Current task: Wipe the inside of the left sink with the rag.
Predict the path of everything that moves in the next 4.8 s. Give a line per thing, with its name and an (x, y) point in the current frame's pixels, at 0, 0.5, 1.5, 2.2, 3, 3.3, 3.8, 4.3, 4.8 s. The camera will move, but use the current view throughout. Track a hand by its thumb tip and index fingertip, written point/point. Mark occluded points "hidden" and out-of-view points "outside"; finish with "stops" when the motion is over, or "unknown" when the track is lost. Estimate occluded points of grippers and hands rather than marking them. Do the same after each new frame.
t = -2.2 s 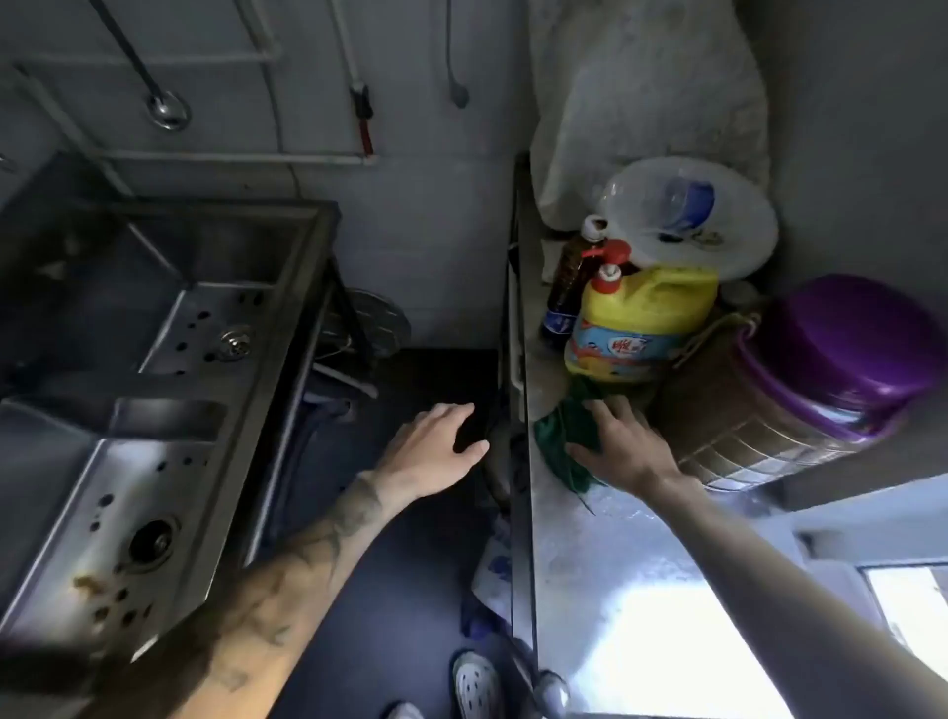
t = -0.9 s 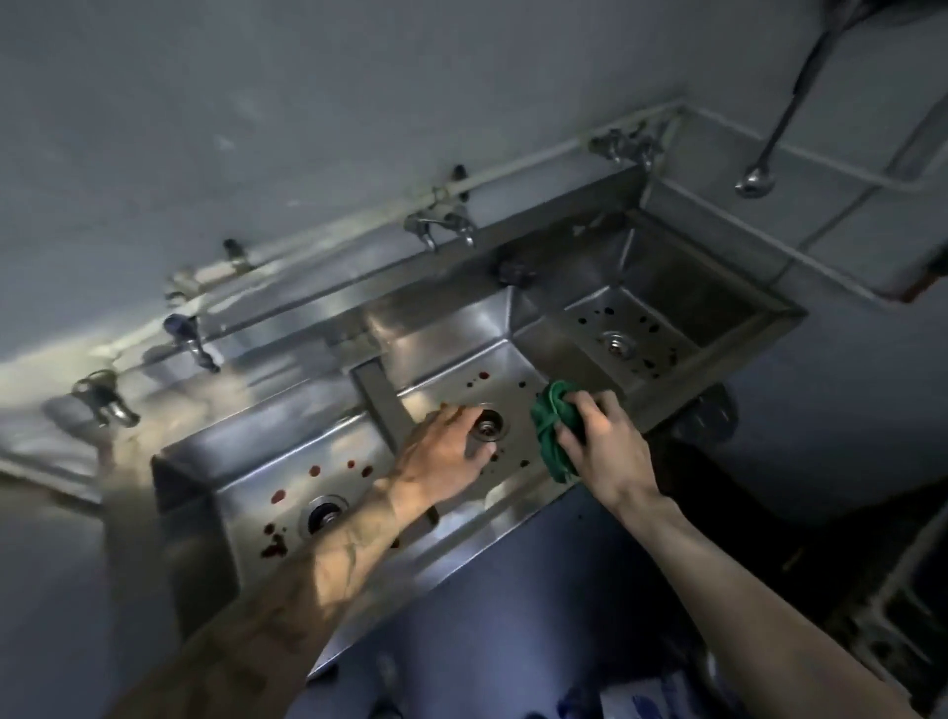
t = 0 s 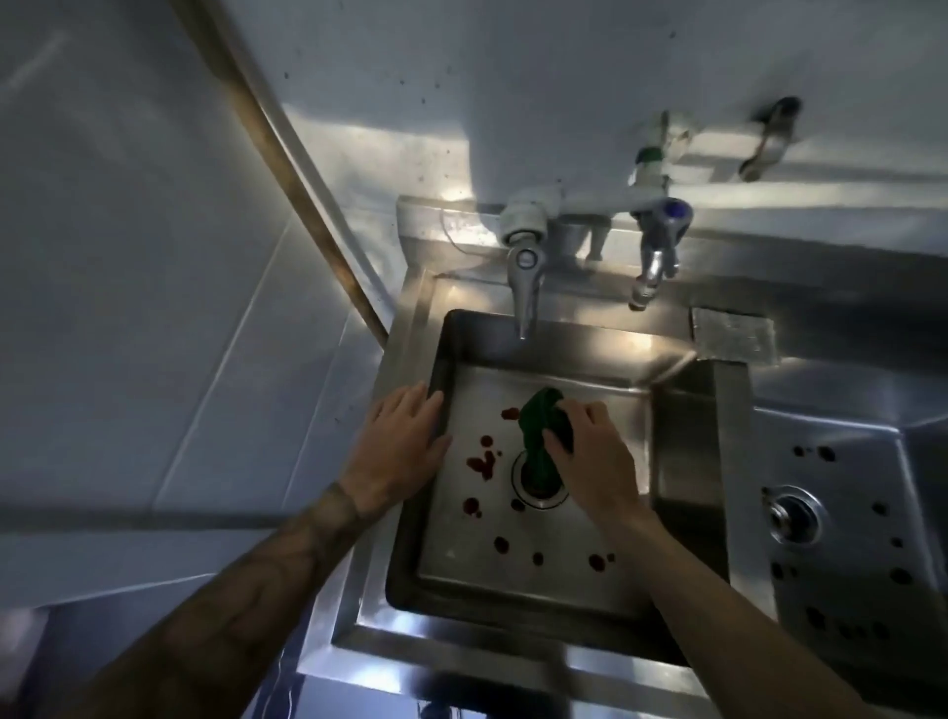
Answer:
green rag: (541, 437) (465, 393) (484, 391) (493, 400) (488, 398) (474, 438) (487, 399) (473, 422) (471, 460)
left hand: (450, 438)/(441, 393) (433, 414)/(421, 381) (426, 413)/(415, 377) stops
right hand: (548, 436)/(556, 414) (470, 388)/(474, 373) (483, 394)/(502, 386) (494, 407)/(509, 393) (491, 404)/(505, 392) (480, 444)/(483, 426) (490, 409)/(503, 395) (476, 430)/(486, 415) (476, 467)/(476, 448)

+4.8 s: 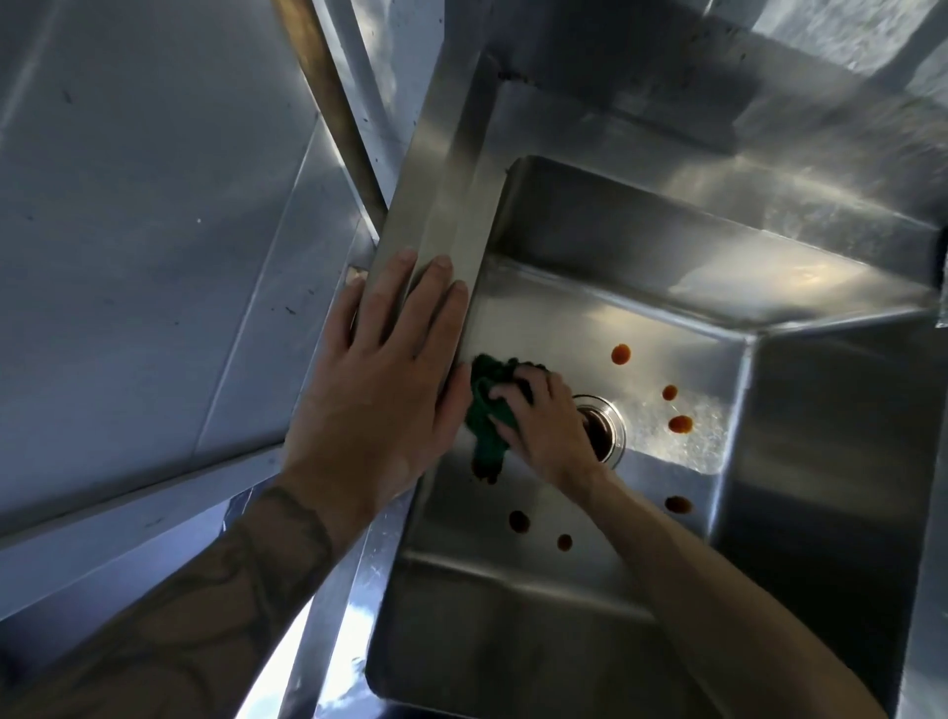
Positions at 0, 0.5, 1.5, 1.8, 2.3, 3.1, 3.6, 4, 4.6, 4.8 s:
green rag: (492, 406) (503, 389) (488, 396) (501, 379) (490, 376) (484, 390) (465, 472) (483, 438) (474, 507) (463, 435)
left hand: (457, 357)/(439, 282) (457, 356)/(438, 281) (457, 356)/(439, 282) (459, 353)/(437, 280) (458, 356)/(439, 281) (459, 356)/(442, 279) (453, 385)/(432, 320) (431, 486)/(409, 407) stops
right hand: (497, 417)/(501, 389) (510, 407)/(516, 377) (487, 408)/(506, 392) (504, 387)/(520, 369) (477, 396)/(497, 379) (478, 408)/(495, 388) (451, 500)/(479, 458) (471, 458)/(500, 437) (483, 539)/(488, 504) (453, 460)/(476, 439)

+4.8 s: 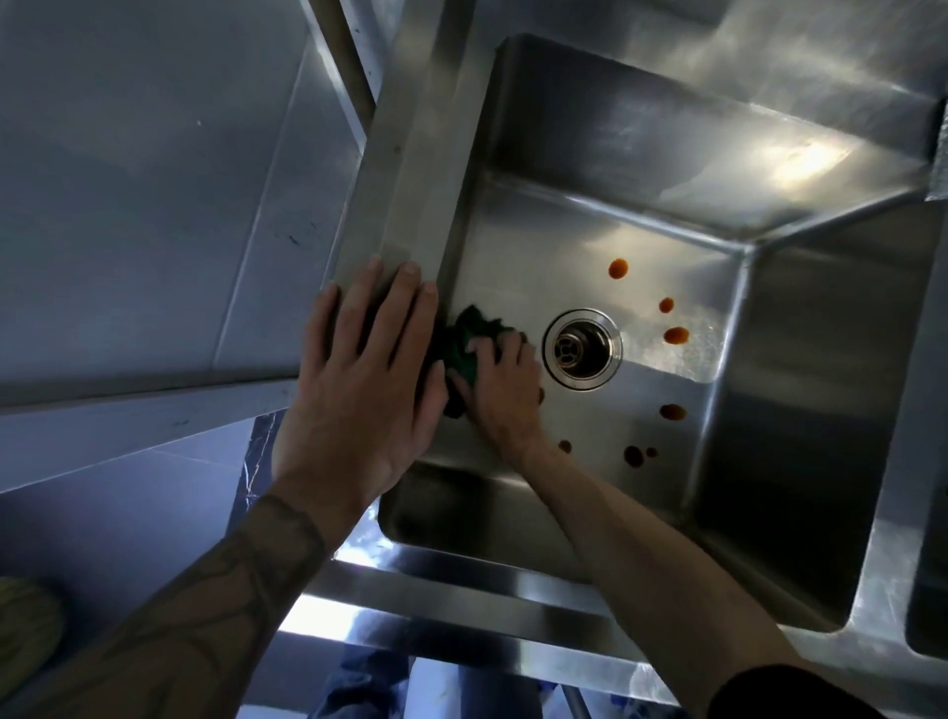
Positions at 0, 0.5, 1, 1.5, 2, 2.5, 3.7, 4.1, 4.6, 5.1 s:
green rag: (467, 348) (465, 423) (503, 423) (504, 377) (497, 410) (525, 432) (547, 421) (562, 407) (567, 412) (573, 452)
right hand: (458, 371)/(480, 352) (473, 453)/(475, 418) (514, 448)/(511, 415) (505, 394)/(521, 369) (501, 436)/(507, 405) (536, 460)/(533, 427) (552, 446)/(559, 411) (566, 423)/(572, 390) (569, 434)/(577, 398) (588, 485)/(578, 446)

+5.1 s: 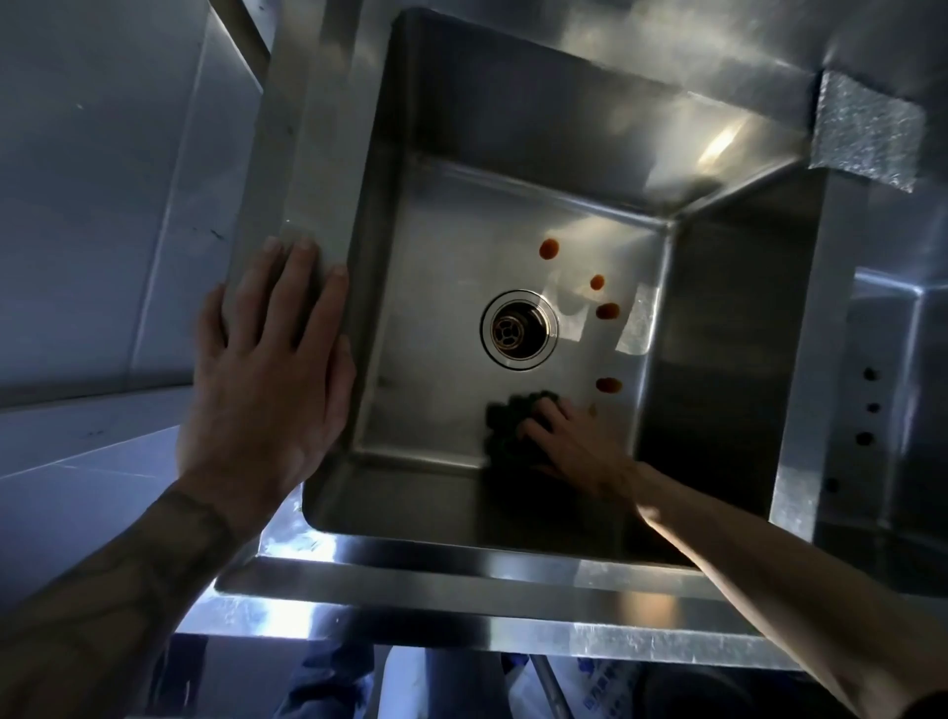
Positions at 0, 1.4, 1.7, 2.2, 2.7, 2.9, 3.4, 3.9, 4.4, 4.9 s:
green rag: (515, 431) (600, 357) (593, 373) (595, 365) (566, 401) (602, 360) (590, 344) (582, 325) (599, 284) (563, 296)
right hand: (531, 462)/(520, 424) (595, 374)/(620, 359) (585, 388)/(616, 378) (587, 372)/(620, 365) (558, 416)/(595, 397) (597, 371)/(632, 366) (568, 355)/(605, 348) (582, 348)/(598, 323) (593, 301)/(619, 283) (562, 320)/(581, 292)

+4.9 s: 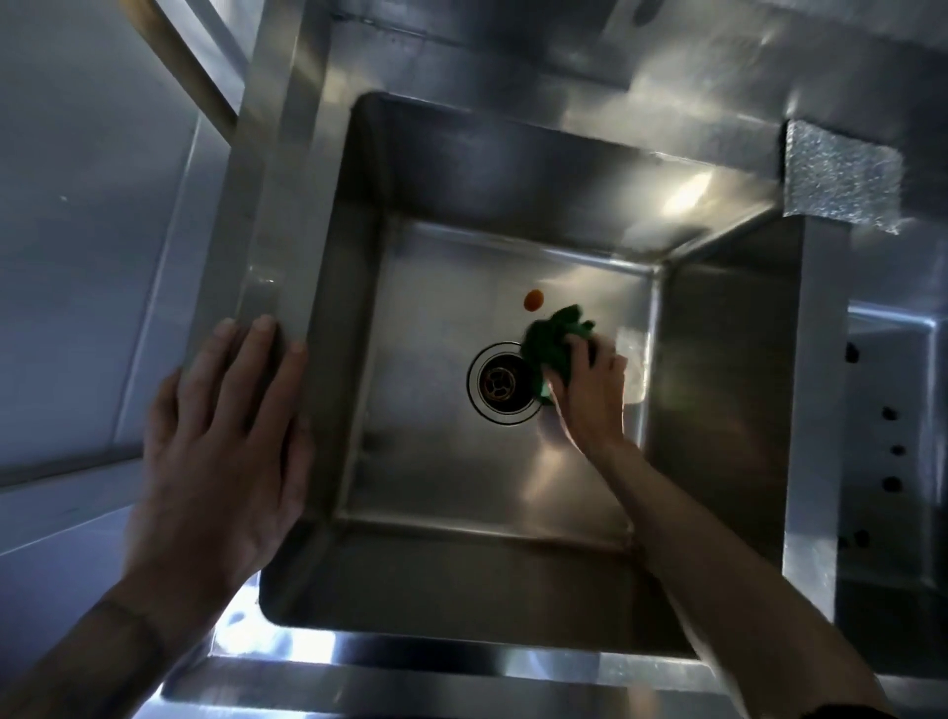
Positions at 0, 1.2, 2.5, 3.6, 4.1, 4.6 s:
green rag: (551, 345) (570, 358) (530, 290) (534, 365) (503, 320) (607, 339)
right hand: (551, 370)/(570, 340) (576, 386)/(589, 352) (525, 314)/(546, 292) (531, 403)/(536, 363) (505, 345)/(520, 318) (604, 364)/(630, 336)

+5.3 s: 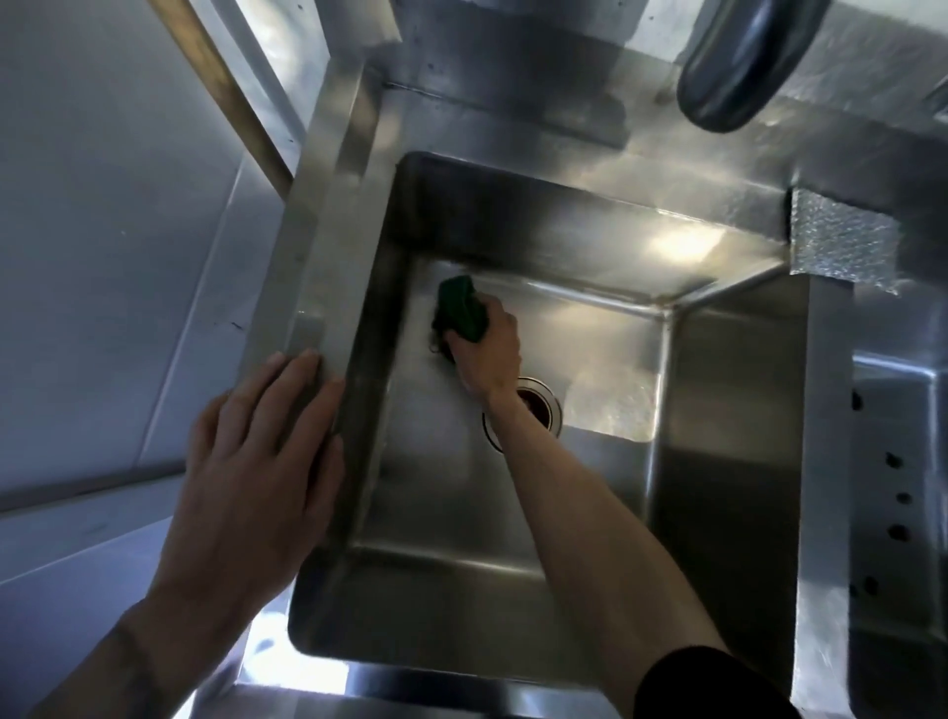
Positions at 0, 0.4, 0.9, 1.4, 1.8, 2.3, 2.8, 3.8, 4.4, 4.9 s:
green rag: (458, 311) (418, 272) (416, 234) (402, 235) (401, 269) (392, 317) (384, 365) (372, 388) (363, 437) (354, 487)
left hand: (330, 435)/(324, 380) (330, 412)/(323, 361) (330, 416)/(325, 364) (327, 413)/(324, 363) (328, 413)/(323, 364) (326, 407)/(323, 361) (327, 408)/(323, 363) (324, 399)/(322, 356) stops
right hand: (447, 335)/(472, 299) (413, 262)/(424, 262) (401, 233)/(400, 231) (376, 236)/(374, 231) (376, 276)/(376, 265) (378, 320)/(375, 323) (374, 367)/(370, 378) (352, 397)/(353, 388) (342, 435)/(347, 426) (341, 488)/(345, 468)

